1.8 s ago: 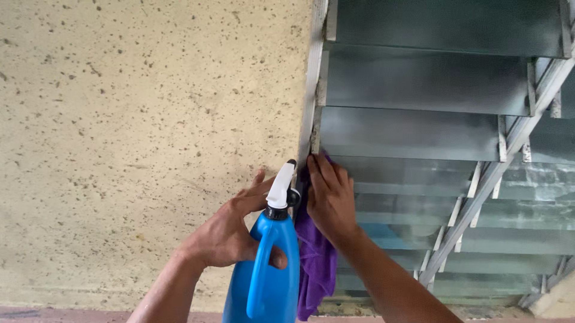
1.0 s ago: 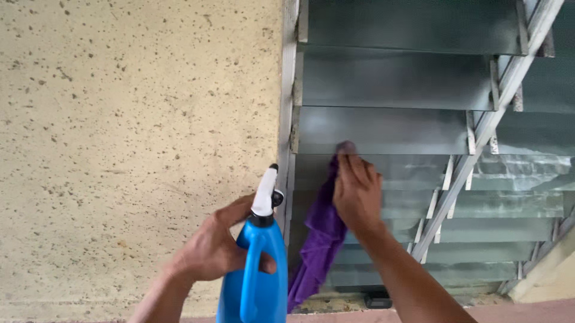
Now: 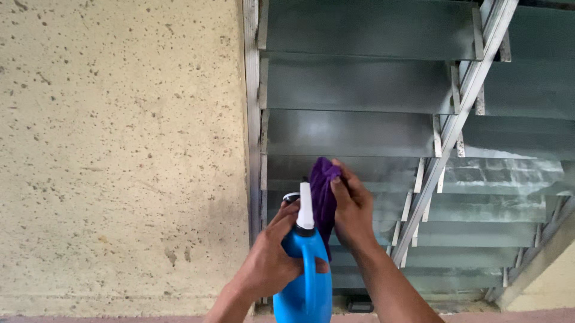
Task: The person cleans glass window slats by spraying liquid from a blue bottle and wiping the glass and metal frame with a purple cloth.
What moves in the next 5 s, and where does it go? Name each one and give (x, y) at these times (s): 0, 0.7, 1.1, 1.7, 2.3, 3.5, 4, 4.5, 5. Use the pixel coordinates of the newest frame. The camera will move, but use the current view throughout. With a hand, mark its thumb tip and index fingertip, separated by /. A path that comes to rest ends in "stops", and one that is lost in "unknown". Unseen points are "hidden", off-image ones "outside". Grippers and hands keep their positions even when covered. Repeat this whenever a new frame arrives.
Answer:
blue spray bottle: (304, 274) (299, 271) (308, 267) (292, 270) (255, 281) (244, 281) (241, 269) (223, 238) (225, 225)
purple cloth: (323, 202) (325, 206) (325, 204) (322, 221) (303, 239) (289, 241) (296, 221) (293, 215) (292, 212)
left hand: (327, 265)/(311, 215) (316, 261)/(315, 207) (322, 255)/(306, 206) (303, 220)/(292, 206) (262, 233)/(251, 219) (253, 235)/(250, 215) (260, 213)/(258, 197) (248, 180)/(255, 171) (242, 172)/(250, 159)
right hand: (337, 182)/(332, 167) (303, 221)/(311, 188) (300, 220)/(308, 188) (336, 194)/(338, 177) (272, 188)/(272, 163) (271, 197)/(267, 172) (295, 162)/(285, 144) (302, 162)/(294, 144) (278, 150)/(271, 128)

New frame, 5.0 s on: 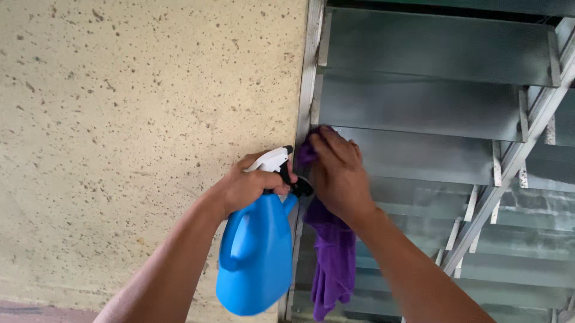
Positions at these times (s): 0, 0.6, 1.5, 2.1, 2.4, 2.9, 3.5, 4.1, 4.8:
purple cloth: (332, 233) (316, 232) (319, 232) (319, 221) (319, 222) (318, 223) (312, 236) (317, 232) (317, 232)
right hand: (320, 163)/(316, 139) (316, 171)/(309, 150) (320, 166)/(314, 153) (322, 155)/(314, 140) (323, 159)/(315, 148) (324, 157)/(314, 145) (319, 175)/(310, 163) (309, 176)/(309, 152) (314, 163)/(311, 153)

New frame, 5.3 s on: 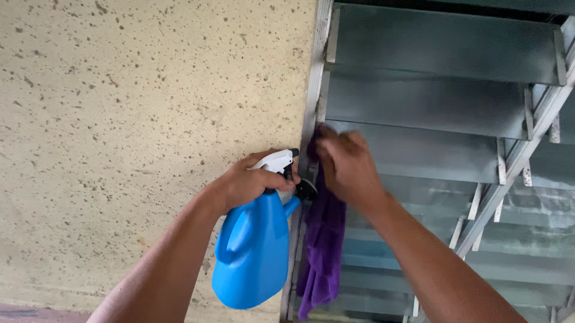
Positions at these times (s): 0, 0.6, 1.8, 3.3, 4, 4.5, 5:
blue spray bottle: (254, 237) (257, 238) (271, 204) (269, 213) (261, 249) (257, 257) (258, 295)
purple cloth: (323, 226) (325, 224) (338, 193) (340, 202) (322, 227) (317, 228) (317, 261)
left hand: (289, 183)/(299, 167) (298, 181)/(300, 172) (313, 128)/(315, 129) (310, 153)/(317, 138) (296, 192)/(301, 180) (292, 206)/(295, 195) (290, 245)/(290, 233)
right hand: (322, 151)/(317, 145) (322, 143)/(319, 137) (343, 99)/(338, 89) (344, 122)/(337, 110) (322, 159)/(316, 147) (316, 143)/(313, 135) (313, 203)/(312, 192)

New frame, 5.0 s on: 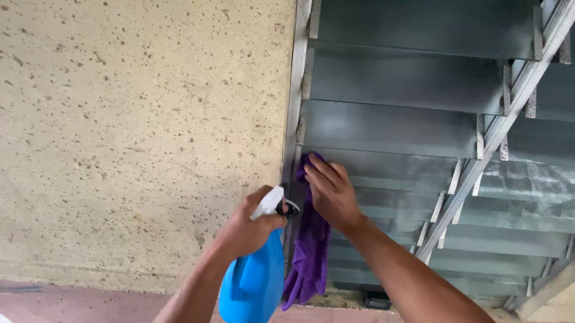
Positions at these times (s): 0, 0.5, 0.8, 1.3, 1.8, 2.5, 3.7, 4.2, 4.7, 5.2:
blue spray bottle: (254, 266) (260, 278) (273, 275) (303, 272) (345, 266) (385, 260) (426, 272) (470, 277) (550, 276) (558, 276)
purple cloth: (311, 233) (309, 236) (322, 224) (385, 237) (421, 243) (422, 235) (417, 200) (454, 200) (476, 259) (477, 250)
left hand: (284, 219)/(284, 208) (288, 235)/(287, 222) (298, 232)/(296, 221) (326, 237)/(324, 227) (370, 234)/(368, 223) (418, 233)/(419, 207) (458, 221)/(443, 217) (520, 251)/(472, 203) (483, 223)/(469, 188) (492, 199)/(480, 181)
right hand: (306, 178)/(305, 167) (305, 184)/(300, 171) (337, 178)/(339, 158) (388, 181)/(387, 161) (435, 186)/(439, 166) (444, 186)/(441, 173) (439, 255)/(431, 232) (456, 237)/(447, 224) (537, 225)/(531, 236) (557, 224)/(563, 224)

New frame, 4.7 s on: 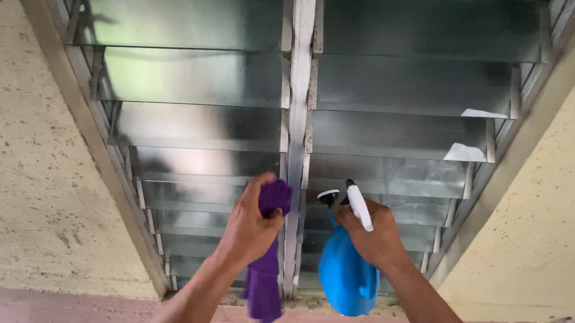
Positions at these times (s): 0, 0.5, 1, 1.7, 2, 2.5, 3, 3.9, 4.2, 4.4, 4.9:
blue spray bottle: (349, 260) (356, 259) (363, 246) (372, 233) (384, 235) (388, 229) (398, 230) (385, 234) stops
purple cloth: (266, 247) (288, 239) (300, 195) (310, 202) (306, 207) (315, 200) (330, 189) (297, 212) (304, 180) (292, 178) (324, 185)
left hand: (279, 211)/(271, 177) (307, 187)/(300, 170) (301, 138)/(296, 121) (320, 154)/(326, 128) (319, 155)/(318, 128) (340, 145)/(342, 115) (338, 131)/(337, 104) (305, 151)/(302, 132) (299, 135)/(288, 121) (334, 144)/(303, 118) (345, 152)/(341, 128)
right hand: (340, 210)/(343, 221) (360, 208)/(371, 209) (365, 198)/(357, 183) (368, 184)/(356, 171) (374, 184)/(361, 181) (382, 181)/(367, 174) (389, 181)/(375, 175) (381, 188)/(365, 183) (378, 193)/(363, 182) (376, 195)/(363, 184) (383, 200)/(371, 189)

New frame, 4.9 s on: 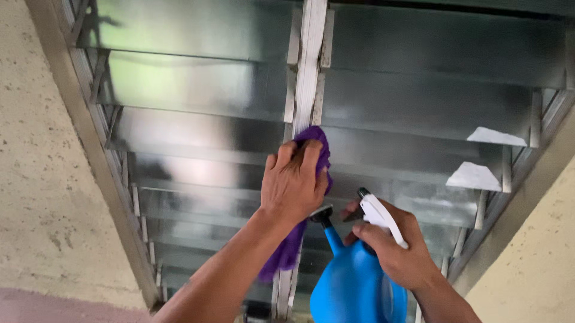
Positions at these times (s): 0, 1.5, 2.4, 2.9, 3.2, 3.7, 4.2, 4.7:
blue spray bottle: (358, 274) (359, 263) (355, 265) (356, 273) (363, 280) (363, 280) (358, 294) (343, 293)
purple cloth: (296, 208) (290, 221) (299, 221) (292, 221) (303, 221) (300, 220) (304, 240) (285, 246)
left hand: (321, 172)/(317, 146) (306, 176)/(316, 145) (311, 161)/(317, 143) (315, 151)/(319, 133) (313, 168)/(319, 151) (309, 182)/(322, 161) (309, 200)/(322, 175) (292, 203)/(301, 176)
right hand: (359, 229)/(348, 215) (361, 212)/(349, 197) (357, 216)/(346, 201) (356, 222)/(344, 209) (363, 231)/(350, 218) (362, 230)/(352, 215) (360, 247)/(350, 233) (340, 247)/(332, 232)

